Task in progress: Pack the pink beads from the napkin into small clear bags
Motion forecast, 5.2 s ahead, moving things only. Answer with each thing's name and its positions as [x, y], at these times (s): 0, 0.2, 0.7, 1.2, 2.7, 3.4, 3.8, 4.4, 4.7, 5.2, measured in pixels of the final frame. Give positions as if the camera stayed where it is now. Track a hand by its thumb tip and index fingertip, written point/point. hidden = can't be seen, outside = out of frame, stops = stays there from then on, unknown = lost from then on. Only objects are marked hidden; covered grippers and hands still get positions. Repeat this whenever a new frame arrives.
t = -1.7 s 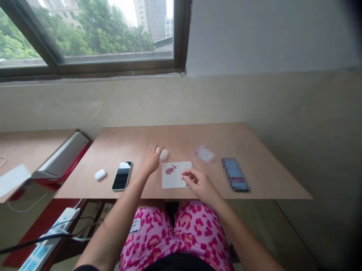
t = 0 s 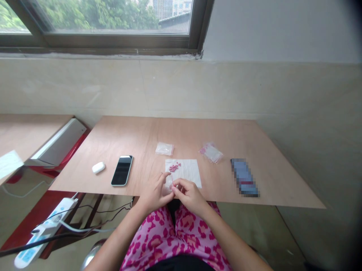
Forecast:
small clear zip bag: [169, 183] [169, 183] [168, 189] [169, 191] [163, 179] stops
left hand: [173, 192]/[172, 175] [173, 192]/[172, 177] [173, 195]/[173, 182] [174, 197]/[177, 186] [166, 185]/[167, 172] [169, 187]/[169, 174] stops
right hand: [173, 188]/[172, 190] [173, 189]/[172, 190] [170, 196]/[166, 187] [169, 201]/[168, 200] [177, 179]/[174, 176] [175, 176]/[172, 175] [180, 176]/[176, 169] [180, 175]/[178, 175] [172, 179]/[170, 178] [182, 175]/[178, 166]

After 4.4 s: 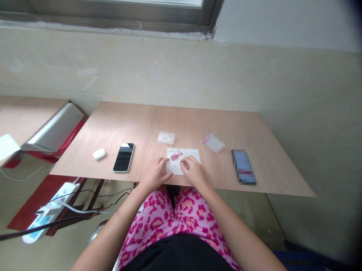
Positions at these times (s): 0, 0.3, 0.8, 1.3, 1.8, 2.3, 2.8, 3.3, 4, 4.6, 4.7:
small clear zip bag: [167, 167] [169, 168] [168, 168] [168, 168] [167, 168] [167, 168] [161, 159] [156, 158] [159, 159] [166, 164] [167, 164]
left hand: [171, 173]/[171, 161] [172, 175]/[172, 162] [172, 175]/[172, 162] [172, 175]/[172, 162] [172, 175]/[172, 162] [172, 175]/[171, 162] [165, 160]/[168, 156] [153, 151]/[162, 151] [167, 162]/[165, 154] [172, 171]/[170, 160] [172, 171]/[170, 160]
right hand: [182, 164]/[181, 163] [175, 166]/[172, 166] [184, 163]/[181, 155] [181, 165]/[179, 161] [182, 164]/[181, 166] [178, 164]/[178, 165] [179, 161]/[175, 155] [180, 162]/[176, 159] [181, 158]/[181, 160] [180, 160]/[178, 159] [177, 163]/[178, 162]

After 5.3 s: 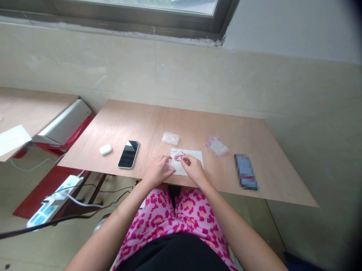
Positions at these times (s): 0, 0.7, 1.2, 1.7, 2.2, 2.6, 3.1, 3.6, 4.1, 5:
small clear zip bag: [170, 164] [171, 165] [169, 166] [169, 165] [164, 160] [161, 160] [161, 160] [163, 160] [169, 162] [173, 164]
left hand: [175, 171]/[175, 160] [177, 172]/[175, 162] [175, 172]/[174, 161] [174, 172]/[173, 161] [165, 153]/[170, 154] [156, 151]/[167, 151] [156, 150]/[167, 151] [160, 151]/[171, 152] [176, 170]/[173, 159] [172, 158]/[170, 160]

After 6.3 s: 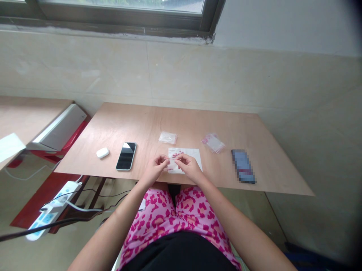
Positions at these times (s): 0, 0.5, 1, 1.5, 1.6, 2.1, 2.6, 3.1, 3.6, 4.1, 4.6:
small clear zip bag: [171, 165] [172, 166] [172, 167] [172, 162] [172, 163] [169, 173] [171, 170] [173, 176] [216, 141] [213, 132] [215, 140]
left hand: [170, 160]/[168, 161] [172, 162]/[171, 164] [172, 163]/[171, 164] [169, 158]/[173, 158] [169, 158]/[172, 157] [170, 160]/[169, 161] [171, 160]/[170, 163] [175, 165]/[174, 162] [178, 174]/[178, 171] [179, 158]/[179, 159] [175, 144]/[176, 132]
right hand: [175, 161]/[176, 162] [175, 162]/[175, 163] [173, 163]/[174, 165] [178, 158]/[175, 159] [179, 157]/[175, 158] [175, 163]/[177, 165] [174, 163]/[184, 170] [176, 165]/[177, 171] [220, 139]/[221, 141] [219, 136]/[218, 136] [222, 143]/[225, 138]

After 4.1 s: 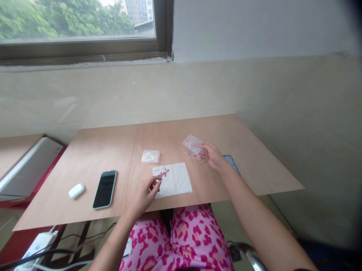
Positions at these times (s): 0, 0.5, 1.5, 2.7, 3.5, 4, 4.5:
small clear zip bag: [193, 144] [198, 151] stops
small clear zip bag: hidden [155, 156] [156, 197] [151, 193] [149, 191] stops
left hand: [160, 182]/[162, 182] [158, 163]/[157, 149] [162, 202]/[158, 187] [154, 200]/[151, 190] [154, 196]/[150, 184] stops
right hand: [199, 147]/[198, 147] [205, 153]/[207, 147] [159, 196]/[155, 194] [167, 185]/[161, 180] [163, 188]/[163, 188] [158, 186]/[156, 185] [165, 185]/[164, 177]

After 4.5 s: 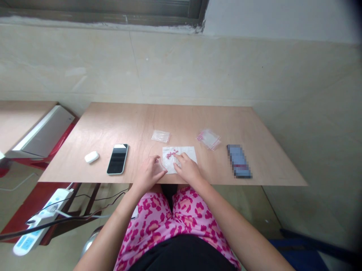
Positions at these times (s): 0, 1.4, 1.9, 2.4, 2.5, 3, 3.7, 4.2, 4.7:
left hand: [164, 171]/[160, 158] [164, 171]/[160, 158] [165, 172]/[161, 158] [166, 172]/[162, 159] [165, 172]/[162, 159] [165, 172]/[161, 160] [165, 173]/[161, 160] [165, 173]/[161, 160] [158, 168]/[158, 157]
right hand: [175, 163]/[173, 156] [172, 164]/[168, 160] [173, 163]/[171, 162] [167, 165]/[165, 165] [170, 162]/[168, 162] [176, 161]/[173, 156] [177, 159]/[175, 161] [167, 165]/[164, 164] [172, 160]/[171, 161]

